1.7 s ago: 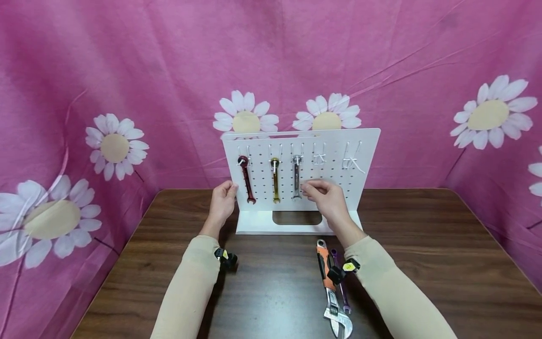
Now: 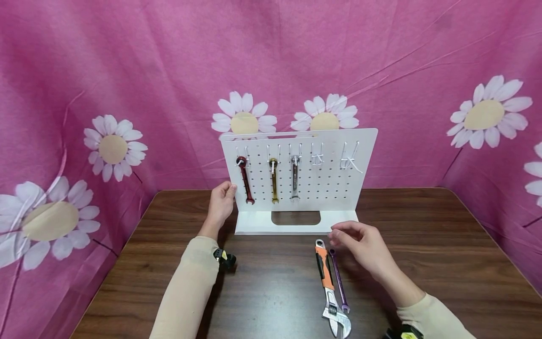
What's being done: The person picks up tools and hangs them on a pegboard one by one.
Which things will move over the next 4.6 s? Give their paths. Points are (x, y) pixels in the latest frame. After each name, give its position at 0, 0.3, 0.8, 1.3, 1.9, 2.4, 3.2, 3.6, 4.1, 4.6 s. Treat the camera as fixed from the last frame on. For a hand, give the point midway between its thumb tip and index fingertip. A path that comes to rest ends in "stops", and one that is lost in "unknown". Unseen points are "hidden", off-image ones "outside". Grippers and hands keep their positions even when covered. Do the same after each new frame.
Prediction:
purple combination wrench: (339, 280) (339, 280) (339, 280) (339, 280) (339, 280) (337, 279) (337, 276) (339, 276) (340, 273) (338, 262)
right hand: (339, 232) (341, 240) (344, 255) (345, 271) (344, 278) (345, 281) (344, 278) (345, 280) (343, 273) (341, 261)

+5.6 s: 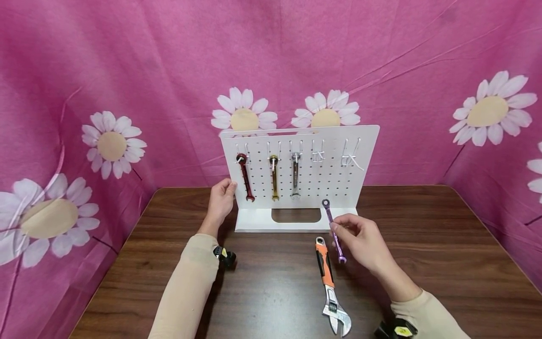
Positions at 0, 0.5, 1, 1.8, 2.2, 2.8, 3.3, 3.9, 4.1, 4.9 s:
purple combination wrench: (334, 231) (332, 214) (330, 198) (324, 188) (324, 186) (319, 177) (317, 171) stops
right hand: (338, 228) (337, 212) (336, 196) (331, 184) (329, 182) (325, 175) (326, 179) (331, 191) (332, 197) (341, 220)

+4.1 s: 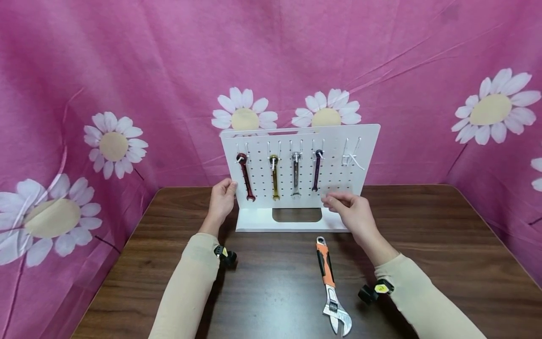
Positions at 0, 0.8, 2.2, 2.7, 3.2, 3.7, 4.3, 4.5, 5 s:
orange-handled adjustable wrench: (329, 285) (329, 285) (329, 285) (330, 286) (330, 287) (334, 283) (339, 271) (342, 266) (352, 244)
right hand: (333, 196) (341, 219) (334, 266) (332, 274) (334, 276) (336, 272) (339, 258) (343, 252) (357, 232)

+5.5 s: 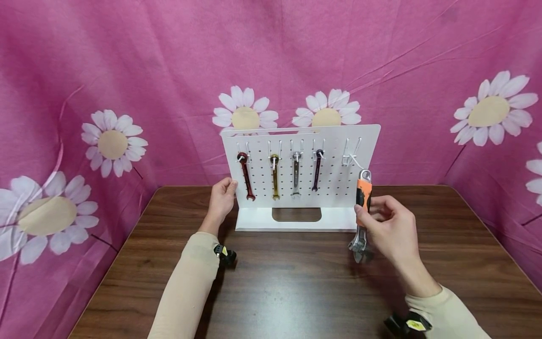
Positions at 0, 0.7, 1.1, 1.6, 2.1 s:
orange-handled adjustable wrench: (362, 218) (359, 211) (353, 202) (348, 192) (346, 187)
right hand: (368, 208) (364, 201) (359, 194) (356, 187) (354, 182)

